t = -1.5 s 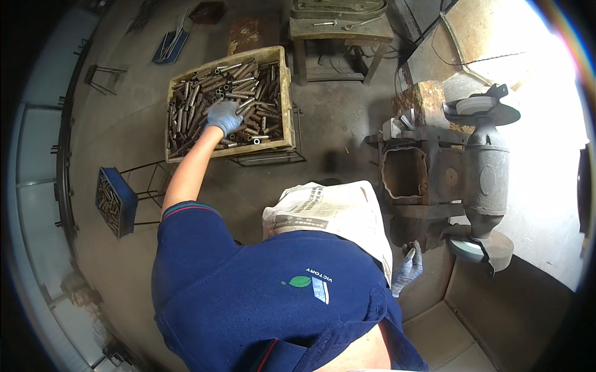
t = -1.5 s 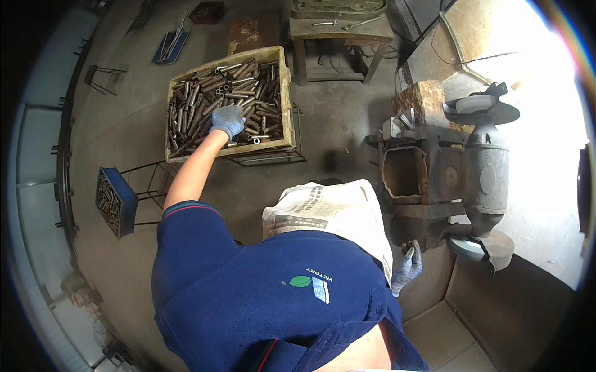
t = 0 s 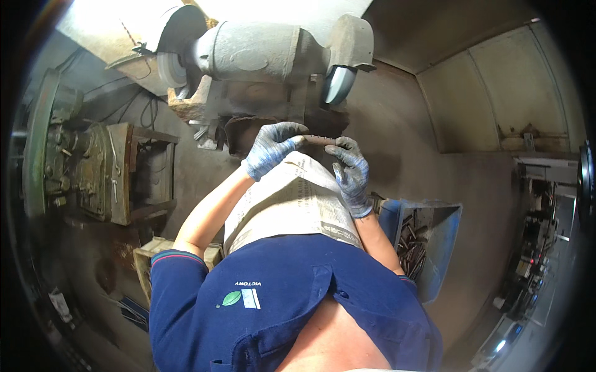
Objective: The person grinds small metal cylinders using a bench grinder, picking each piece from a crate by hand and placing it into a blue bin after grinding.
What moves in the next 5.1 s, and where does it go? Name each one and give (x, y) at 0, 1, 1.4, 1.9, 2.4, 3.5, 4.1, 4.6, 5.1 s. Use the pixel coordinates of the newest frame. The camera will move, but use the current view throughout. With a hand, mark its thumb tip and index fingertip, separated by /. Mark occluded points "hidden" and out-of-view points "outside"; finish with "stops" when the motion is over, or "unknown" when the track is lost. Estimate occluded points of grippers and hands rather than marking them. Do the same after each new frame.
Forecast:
small perforated metal cylinder: (319, 140) (334, 115) (326, 112) (312, 109) (329, 115) (328, 131) (334, 130) (330, 114) (322, 109)
left hand: (301, 138)/(304, 131) (319, 114)/(322, 113) (312, 111)/(315, 110) (298, 109)/(300, 107) (316, 109)/(318, 110) (303, 132)/(305, 127) (307, 130)/(311, 126) (314, 111)/(316, 112) (309, 104)/(311, 106)
right hand: (329, 162)/(330, 149) (348, 131)/(347, 122) (341, 126)/(340, 119) (327, 123)/(327, 116) (344, 125)/(340, 121) (341, 169)/(346, 142) (347, 172)/(352, 143) (348, 129)/(343, 121) (344, 119)/(336, 117)

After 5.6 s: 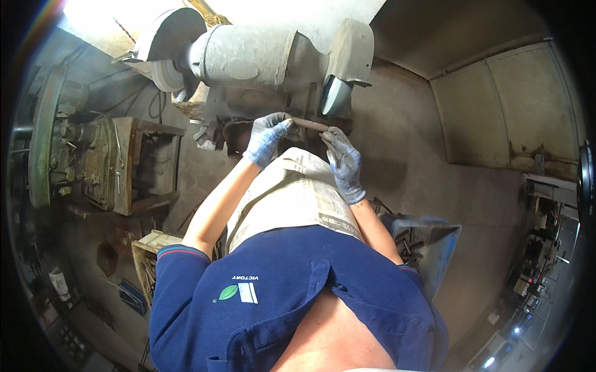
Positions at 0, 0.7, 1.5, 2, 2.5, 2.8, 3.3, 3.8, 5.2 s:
small perforated metal cylinder: (310, 125) (324, 146) (329, 126) (327, 121) (325, 121) (324, 121) (312, 115) (328, 151) hidden
left hand: (291, 121)/(295, 122) (302, 130)/(304, 135) (311, 126)/(314, 124) (313, 117)/(316, 117) (314, 116)/(316, 117) (312, 114)/(315, 117) (296, 114)/(299, 115) (302, 148)/(306, 141) (254, 170)/(256, 168)
right hand: (324, 150)/(324, 135) (330, 194)/(339, 161) (344, 148)/(343, 137) (342, 136)/(341, 129) (342, 135)/(339, 129) (341, 134)/(338, 128) (328, 135)/(327, 125) (324, 197)/(340, 168) (318, 196)/(319, 187)

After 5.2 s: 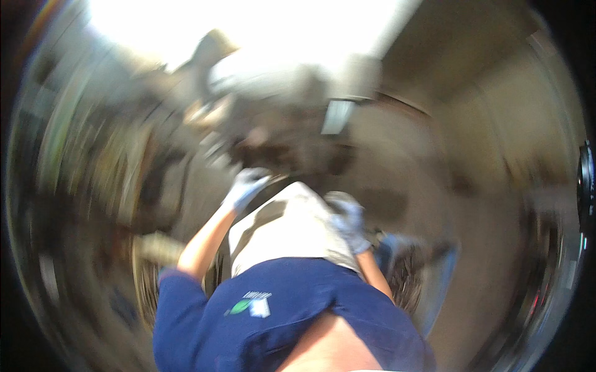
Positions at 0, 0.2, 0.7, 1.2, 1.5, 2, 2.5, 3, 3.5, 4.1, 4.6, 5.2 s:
small perforated metal cylinder: hidden hidden hidden hidden (164, 272) (242, 190) (306, 169) (317, 172) (322, 162) (335, 154) (343, 142) (330, 138)
left hand: (268, 180)/(269, 179) (212, 201)/(215, 200) (166, 278)/(163, 277) (179, 283)/(177, 281) (169, 274)/(165, 278) (237, 196)/(245, 183) (301, 164)/(300, 155) (304, 170)/(306, 167) (306, 157)/(308, 160) (319, 151)/(321, 149) (331, 141)/(334, 139) (318, 137)/(321, 136)
right hand: (327, 207)/(328, 200) (337, 199)/(333, 197) (318, 183)/(315, 180) (323, 189)/(321, 185) (330, 191)/(328, 188) (289, 211)/(281, 191) (302, 214)/(306, 184) (339, 184)/(326, 184) (322, 185)/(335, 169) (346, 172)/(346, 163) (358, 158)/(356, 150) (344, 154)/(342, 147)

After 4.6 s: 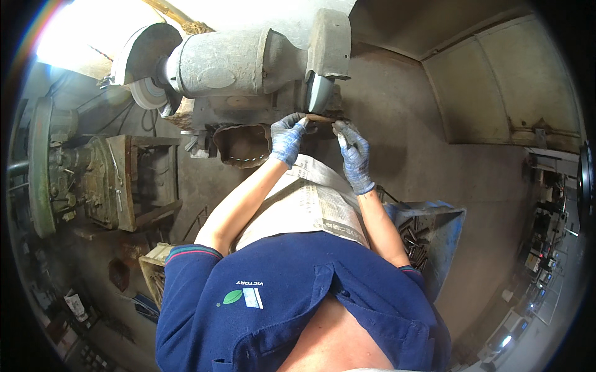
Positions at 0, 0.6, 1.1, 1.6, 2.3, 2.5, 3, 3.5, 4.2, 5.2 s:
small perforated metal cylinder: (320, 118) (305, 116) (319, 118) (297, 113) (311, 141) (311, 144) (315, 132) (318, 117) (303, 115) (300, 114)
left hand: (307, 119)/(310, 117) (292, 116)/(295, 114) (307, 114)/(309, 113) (284, 111)/(287, 111) (286, 145)/(289, 136) (285, 145)/(289, 141) (295, 131)/(297, 130) (302, 116)/(304, 116) (288, 114)/(291, 115) (285, 114)/(287, 114)
right hand: (340, 134)/(337, 125) (324, 131)/(320, 123) (338, 131)/(334, 127) (318, 126)/(314, 120) (324, 185)/(330, 153) (325, 191)/(333, 158) (328, 170)/(332, 144) (335, 136)/(333, 125) (320, 130)/(319, 123) (322, 129)/(317, 121)

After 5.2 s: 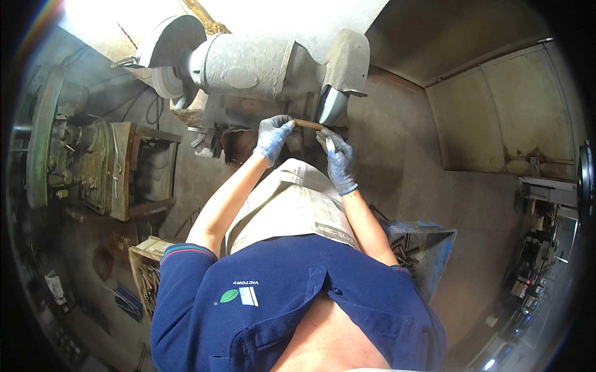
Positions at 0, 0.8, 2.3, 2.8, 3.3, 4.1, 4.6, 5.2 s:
small perforated metal cylinder: (308, 125) (368, 207) hidden hidden hidden hidden hidden hidden
small perforated metal cylinder: hidden hidden hidden hidden (166, 271) (277, 179) (308, 156) (321, 139)
left hand: (294, 123)/(296, 123) (316, 189)/(317, 178) (167, 276)/(166, 274) (176, 272)/(170, 264) (163, 274)/(161, 272) (257, 177)/(263, 176) (286, 151)/(291, 150) (304, 138)/(306, 135)
right hand: (327, 141)/(323, 133) (359, 242)/(374, 222) (310, 184)/(308, 182) (302, 187)/(302, 184) (318, 189)/(316, 189) (291, 209)/(297, 184) (319, 181)/(320, 169) (329, 164)/(331, 150)

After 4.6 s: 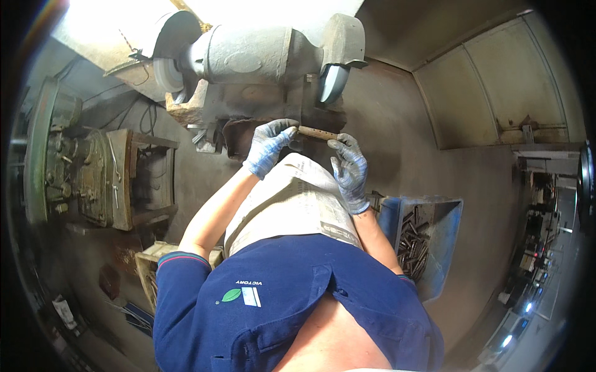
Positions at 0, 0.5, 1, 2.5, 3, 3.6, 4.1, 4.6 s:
small perforated metal cylinder: (317, 133) (326, 118) (328, 110) (310, 107) (326, 121) (328, 115) (332, 113) (314, 109)
left hand: (294, 130)/(298, 129) (308, 119)/(310, 116) (314, 109)/(317, 109) (295, 105)/(297, 106) (304, 112)/(306, 117) (310, 114)/(312, 113) (320, 112)/(321, 111) (302, 108)/(304, 109)
right hand: (329, 156)/(329, 144) (336, 141)/(337, 127) (340, 130)/(340, 119) (328, 122)/(323, 114) (335, 156)/(340, 132) (340, 135)/(339, 123) (347, 129)/(347, 121) (333, 122)/(329, 116)

